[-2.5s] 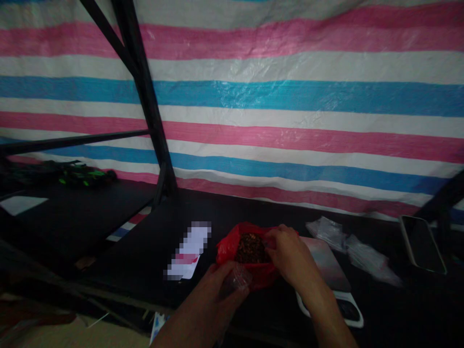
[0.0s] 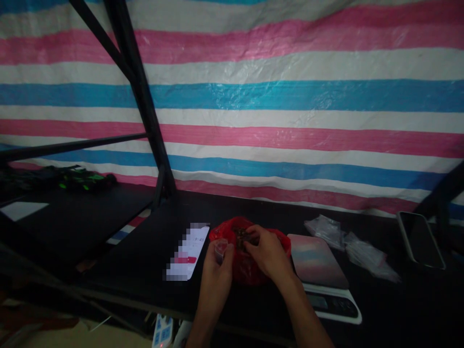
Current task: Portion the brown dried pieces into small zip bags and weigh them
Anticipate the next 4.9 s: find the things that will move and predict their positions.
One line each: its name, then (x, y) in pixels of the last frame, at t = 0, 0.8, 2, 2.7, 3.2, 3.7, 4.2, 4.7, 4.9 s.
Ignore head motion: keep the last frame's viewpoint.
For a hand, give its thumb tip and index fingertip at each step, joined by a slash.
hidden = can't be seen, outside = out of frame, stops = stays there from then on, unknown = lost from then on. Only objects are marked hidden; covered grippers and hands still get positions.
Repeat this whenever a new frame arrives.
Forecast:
small clear zip bag: (220, 251) (234, 256) (222, 252) (231, 254) (219, 257) (236, 252) (301, 236) (317, 255) (317, 255)
left hand: (232, 241)/(230, 242) (240, 253)/(237, 241) (235, 246)/(229, 240) (241, 252)/(234, 239) (221, 241)/(221, 236) (221, 241)/(228, 231) (243, 240)/(250, 232) (302, 287)/(316, 292) (313, 305)/(329, 314)
right hand: (247, 242)/(244, 233) (240, 246)/(238, 229) (244, 238)/(244, 232) (236, 247)/(229, 231) (251, 235)/(246, 231) (237, 247)/(234, 243) (310, 222)/(305, 231) (338, 231)/(329, 234) (344, 230)/(332, 232)

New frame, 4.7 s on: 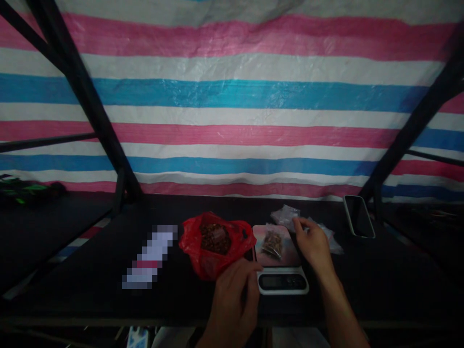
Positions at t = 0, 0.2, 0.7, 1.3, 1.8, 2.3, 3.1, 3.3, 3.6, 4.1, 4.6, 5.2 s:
small clear zip bag: (273, 243) (273, 243) (273, 243) (273, 243) (273, 238) (263, 241) (275, 240) (275, 240) (275, 240) (275, 240) (271, 234) (241, 248)
left hand: (251, 272)/(264, 274) (262, 287)/(275, 292) (245, 254)/(250, 264) (237, 252)/(244, 263) (231, 249)/(240, 259) (240, 247)/(242, 236) (212, 240)/(219, 237) (207, 240)/(213, 236) (203, 240)/(209, 237) (206, 242)/(212, 239) (235, 251)/(238, 243) (241, 249)/(242, 243)
right hand: (294, 218)/(289, 222) (298, 216)/(292, 220) (287, 218)/(283, 221) (279, 223)/(275, 223) (280, 223)/(278, 228) (271, 224)/(273, 231) (297, 214)/(291, 215) (298, 214)/(292, 215) (291, 219)/(287, 220) (283, 225)/(280, 226) (278, 222)/(275, 226) (253, 232)/(254, 222)

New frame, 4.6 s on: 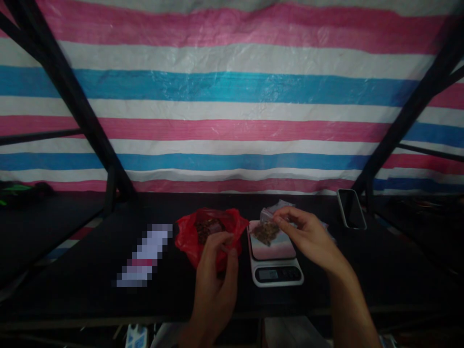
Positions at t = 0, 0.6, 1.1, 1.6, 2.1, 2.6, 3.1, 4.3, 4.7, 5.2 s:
small clear zip bag: (266, 229) (236, 243) (231, 248) (222, 248) (221, 246) (225, 246) (223, 246) (234, 212) stops
left hand: (231, 247)/(233, 238) (236, 245)/(238, 239) (221, 243)/(225, 241) (213, 239)/(217, 238) (214, 237)/(219, 236) (215, 236)/(223, 236) (219, 238)/(223, 235) (172, 245)/(176, 236) (176, 251)/(184, 248) (200, 249)/(209, 250)
right hand: (273, 217)/(270, 221) (248, 227)/(248, 218) (239, 233)/(237, 221) (229, 235)/(223, 226) (225, 235)/(219, 221) (231, 234)/(227, 219) (226, 236)/(221, 219) (258, 198)/(256, 200) (288, 216)/(284, 210) (286, 219)/(286, 214)

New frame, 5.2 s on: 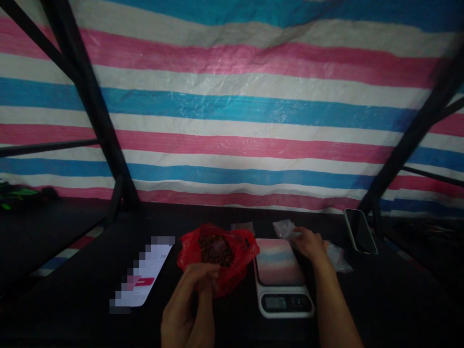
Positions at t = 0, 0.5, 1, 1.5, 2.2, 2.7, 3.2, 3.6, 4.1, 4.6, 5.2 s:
small clear zip bag: hidden (294, 229) (245, 250) (242, 242) (235, 252) (232, 291) (216, 282) (181, 271) (181, 264) (190, 258) (207, 260)
small clear scoop cup: (219, 246) (219, 246) (219, 246) (219, 246) (219, 246) (219, 246) (219, 246) (218, 247) (214, 245) (214, 244) (209, 246)
left hand: (209, 271)/(217, 272) (229, 270)/(237, 270) (249, 263)/(249, 265) (239, 263)/(243, 269) (234, 279)/(231, 262) (240, 299)/(235, 259) (216, 281)/(216, 261) (187, 268)/(184, 259) (189, 246)/(195, 250) (190, 259)/(190, 244) (204, 260)/(205, 244)
right hand: (292, 238)/(291, 232) (298, 225)/(294, 228) (246, 251)/(245, 261) (238, 269)/(237, 269) (247, 266)/(245, 270) (245, 282)/(238, 276) (230, 259)/(220, 263) (220, 248)/(218, 246) (215, 251)/(209, 247) (218, 242)/(214, 242) (213, 253)/(207, 245)

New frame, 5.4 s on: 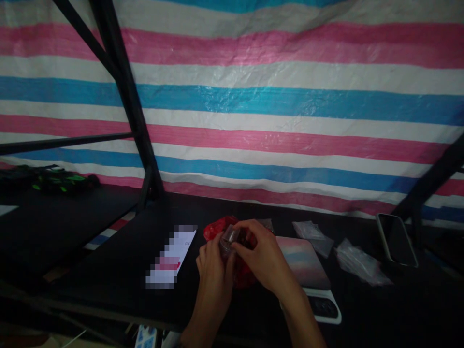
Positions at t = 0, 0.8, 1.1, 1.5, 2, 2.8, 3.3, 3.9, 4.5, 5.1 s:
small clear zip bag: (226, 250) (209, 250) (205, 250) (215, 250) (223, 255) (229, 273) (229, 273) (229, 276) (231, 266) (220, 263)
small clear scoop cup: (232, 234) (234, 238) (234, 241) (236, 240) (229, 240) (250, 249) (241, 254) (247, 242) (237, 244) (236, 245)
left hand: (228, 251)/(225, 235) (216, 242)/(214, 237) (211, 240)/(211, 238) (221, 246)/(215, 236) (225, 253)/(222, 238) (230, 267)/(224, 257) (233, 272)/(229, 259) (235, 268)/(227, 256) (238, 260)/(226, 244) (231, 254)/(222, 249)
right hand: (236, 244)/(231, 231) (235, 241)/(232, 236) (230, 247)/(229, 243) (238, 236)/(237, 237) (233, 248)/(228, 241) (258, 257)/(249, 249) (246, 260)/(237, 256) (251, 239)/(247, 238) (245, 254)/(235, 236) (239, 251)/(236, 246)

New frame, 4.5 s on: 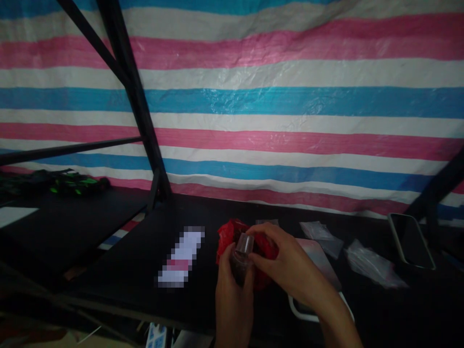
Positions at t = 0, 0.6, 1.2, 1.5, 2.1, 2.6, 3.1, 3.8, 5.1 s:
small clear zip bag: (239, 266) (229, 263) (235, 262) (238, 262) (240, 260) (237, 259) (253, 260) (280, 267) (293, 270)
left hand: (246, 260)/(234, 244) (239, 254)/(230, 249) (243, 257)/(231, 244) (244, 258)/(234, 242) (243, 256)/(234, 239) (244, 260)/(216, 237) (242, 255)/(241, 252) (273, 253)/(271, 252) (283, 253)/(284, 253)
right hand: (253, 254)/(244, 237) (247, 251)/(243, 247) (252, 238)/(250, 237) (250, 251)/(242, 241) (254, 241)/(252, 238) (249, 257)/(245, 254) (269, 253)/(262, 255) (289, 254)/(284, 238) (293, 251)/(292, 235)

